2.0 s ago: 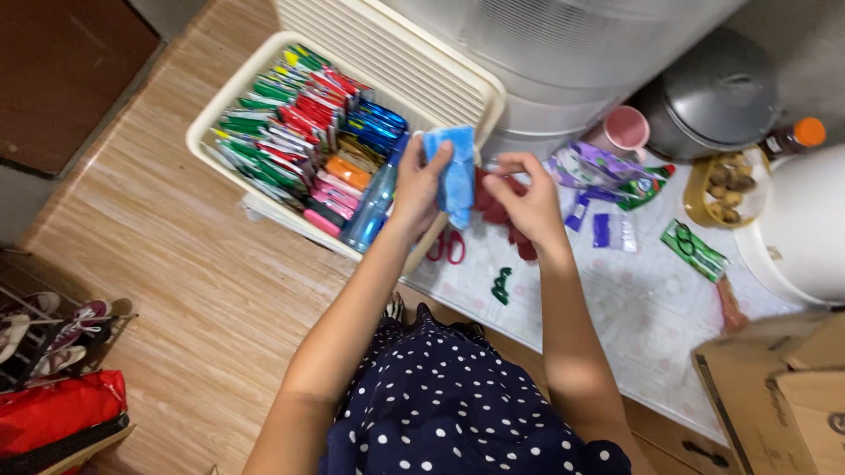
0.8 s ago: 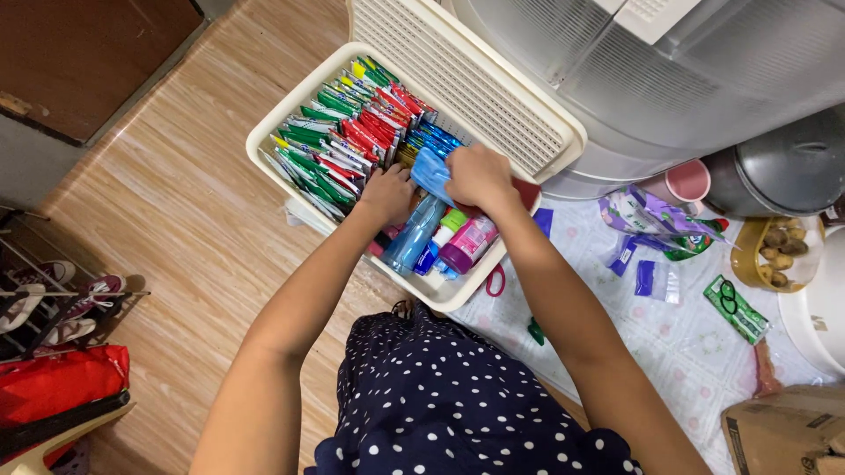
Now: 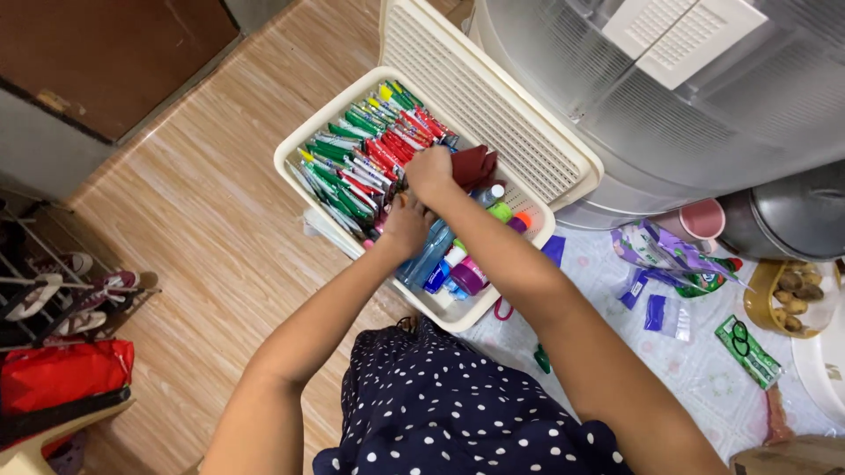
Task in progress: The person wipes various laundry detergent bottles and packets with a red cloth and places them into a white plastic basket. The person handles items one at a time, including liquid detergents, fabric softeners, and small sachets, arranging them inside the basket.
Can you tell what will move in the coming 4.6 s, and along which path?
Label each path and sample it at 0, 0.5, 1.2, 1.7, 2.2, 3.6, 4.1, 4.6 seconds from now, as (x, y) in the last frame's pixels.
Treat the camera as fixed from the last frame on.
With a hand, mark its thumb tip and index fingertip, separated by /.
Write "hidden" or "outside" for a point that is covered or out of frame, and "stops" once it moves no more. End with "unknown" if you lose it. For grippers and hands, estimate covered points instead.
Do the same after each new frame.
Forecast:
light blue soap packet: (446, 190) (441, 188) (435, 176) (436, 176) (439, 177) (445, 183) stops
dark red cloth: (473, 166) (527, 207) (470, 198) (521, 228) (575, 267) (713, 376) (739, 324) (694, 374)
purple and clear sachet: (665, 315) (665, 315) (665, 315) (665, 315) (665, 315) (667, 319) (682, 339) (703, 367)
left hand: (422, 227)/(431, 204) (425, 230)/(438, 201) (421, 233)/(435, 192) (435, 213)/(437, 180) (481, 211)/(487, 185) (662, 301)/(653, 297) (683, 307)/(698, 309) (689, 316)/(684, 311)
right hand: (419, 172)/(421, 172) (459, 194)/(458, 176) (444, 180)/(453, 153) (457, 209)/(453, 182) (594, 239)/(589, 237) (758, 366)/(740, 355) (722, 320)/(743, 304) (726, 328)/(717, 306)

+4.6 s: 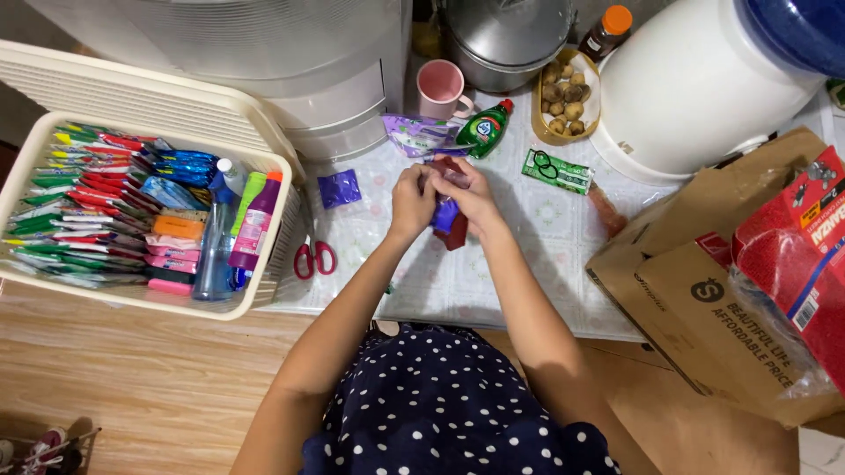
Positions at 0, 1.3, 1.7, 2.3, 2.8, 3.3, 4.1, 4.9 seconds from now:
dark red cloth: (453, 222) (285, 242) (279, 256) (285, 249) (281, 241) (320, 225) (345, 226) (402, 240)
purple and clear sachet: (445, 212) (205, 225) (202, 276) hidden hidden hidden hidden hidden
left hand: (432, 176)/(431, 173) (211, 205)/(212, 207) (213, 272)/(215, 258) (253, 287)/(252, 277) (251, 282)/(256, 277) (254, 287)/(253, 282) (251, 241)/(256, 234) (346, 190)/(352, 181)
right hand: (445, 169)/(438, 155) (232, 224)/(223, 192) (228, 264)/(229, 259) (236, 241)/(236, 234) (237, 222)/(240, 215) (292, 181)/(292, 182) (319, 183)/(319, 186) (410, 195)/(402, 197)

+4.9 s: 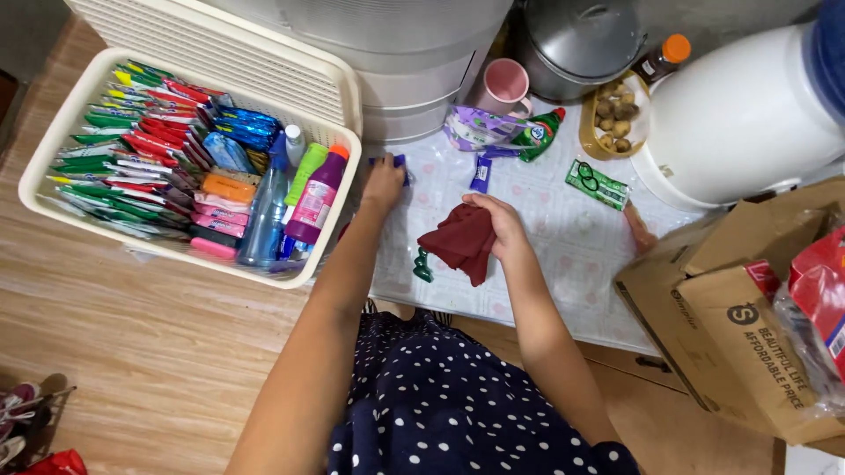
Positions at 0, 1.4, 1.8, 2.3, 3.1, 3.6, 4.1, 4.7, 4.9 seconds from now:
dark red cloth: (461, 239) (454, 168) (451, 179) (458, 186) (447, 229) (469, 238) (410, 182) (438, 177) (438, 178)
square purple sachet: (397, 168) (453, 192) (446, 192) (450, 190) (464, 165) (427, 173) hidden hidden hidden
left hand: (397, 179)/(402, 171) (439, 179)/(454, 157) (433, 177)/(451, 158) (437, 171)/(461, 158) (427, 176)/(410, 158) (394, 159)/(413, 142) (400, 169)/(418, 156) (443, 183)/(429, 149) (421, 178)/(420, 155)
right hand: (478, 196)/(468, 197) (465, 158)/(461, 146) (460, 150)/(456, 136) (476, 150)/(472, 132) (466, 166)/(474, 150) (451, 213)/(450, 192) (417, 191)/(426, 156) (439, 175)/(432, 163) (423, 185)/(422, 171)

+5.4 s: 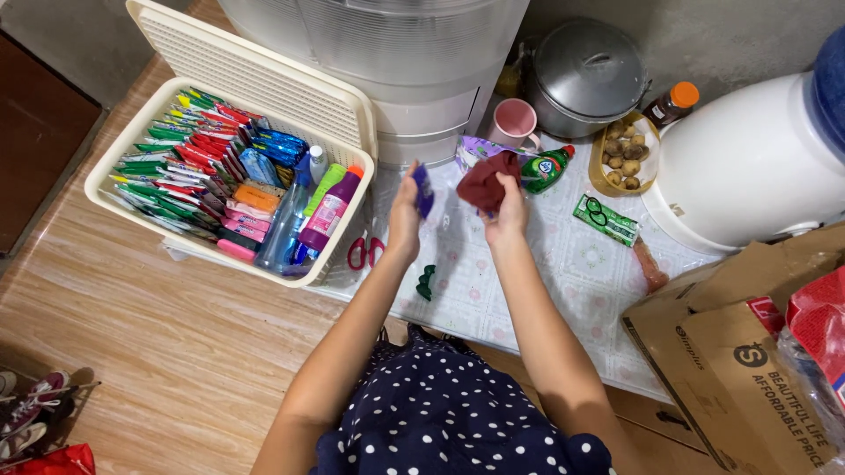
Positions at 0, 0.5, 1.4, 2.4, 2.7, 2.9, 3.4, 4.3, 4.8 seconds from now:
dark red cloth: (486, 182) (462, 159) (419, 183) (377, 208) (370, 204) (371, 199) (331, 245) (331, 202) (335, 196)
square purple sachet: (421, 190) (388, 193) (323, 198) (323, 235) (307, 238) (298, 222) (303, 240) (313, 261) (330, 261)
left hand: (408, 178)/(418, 163) (441, 181)/(447, 158) (291, 174)/(314, 172) (313, 253)/(309, 231) (294, 260)/(291, 236) (289, 253)/(273, 223) (283, 251)/(293, 255) (317, 260)/(300, 267) (321, 273)/(320, 263)
right hand: (500, 175)/(502, 172) (461, 174)/(463, 170) (416, 157)/(412, 165) (319, 231)/(320, 216) (312, 236)/(312, 224) (307, 213)/(306, 204) (314, 236)/(311, 230) (324, 210)/(319, 191) (324, 200)/(318, 183)

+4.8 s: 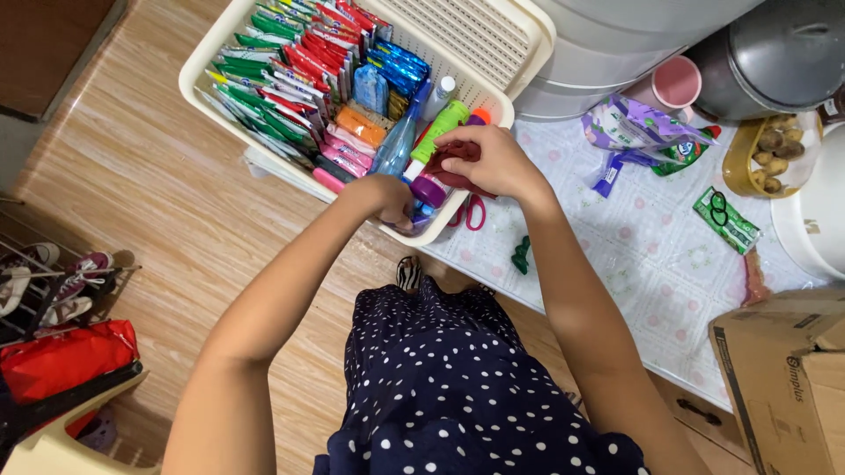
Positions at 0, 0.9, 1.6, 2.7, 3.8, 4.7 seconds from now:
dark red cloth: (457, 162) (484, 161) (622, 217) (620, 215) (655, 243) (596, 159)
small purple sachet: (607, 175) (607, 175) (607, 175) (646, 223) (607, 191) hidden
left hand: (406, 235)/(402, 221) (417, 223)/(412, 219) (584, 178)/(574, 173) (640, 203)/(643, 189) (616, 184)/(619, 169) (568, 176)/(581, 158)
right hand: (445, 165)/(438, 142) (480, 150)/(477, 131) (661, 197)/(644, 192) (652, 183)/(640, 173) (634, 249)/(645, 231) (589, 176)/(588, 159)

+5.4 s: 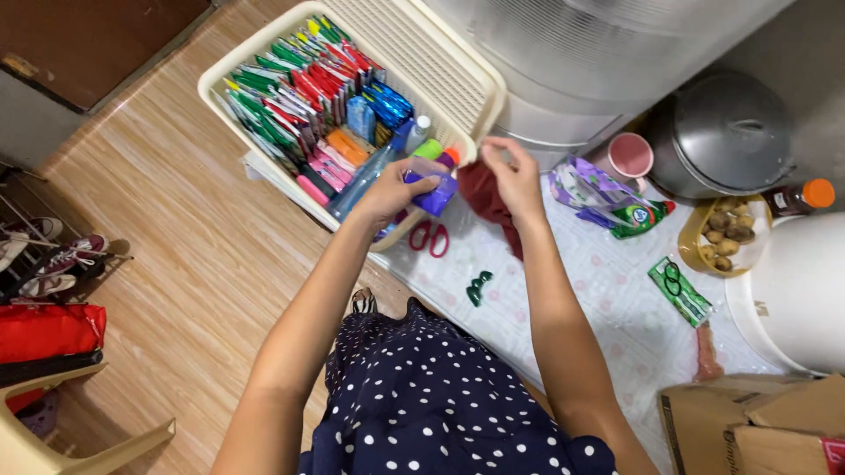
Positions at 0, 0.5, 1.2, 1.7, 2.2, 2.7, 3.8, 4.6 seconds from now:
dark red cloth: (487, 198) (480, 210) (490, 223) (469, 214) (490, 183) (494, 202) (517, 220) (591, 283)
small purple sachet: (432, 189) (380, 176) (401, 194) (376, 207) (384, 216) hidden hidden hidden
left hand: (440, 180)/(444, 172) (386, 179)/(385, 164) (384, 230)/(381, 223) (355, 207)/(376, 204) (376, 222)/(391, 222) (386, 220)/(388, 222) (414, 207)/(414, 206) (571, 191)/(572, 181)
right hand: (491, 157)/(485, 141) (389, 183)/(394, 172) (418, 185)/(417, 179) (388, 203)/(397, 197) (405, 197)/(406, 191) (411, 182)/(414, 178) (514, 185)/(516, 182) (623, 251)/(622, 243)

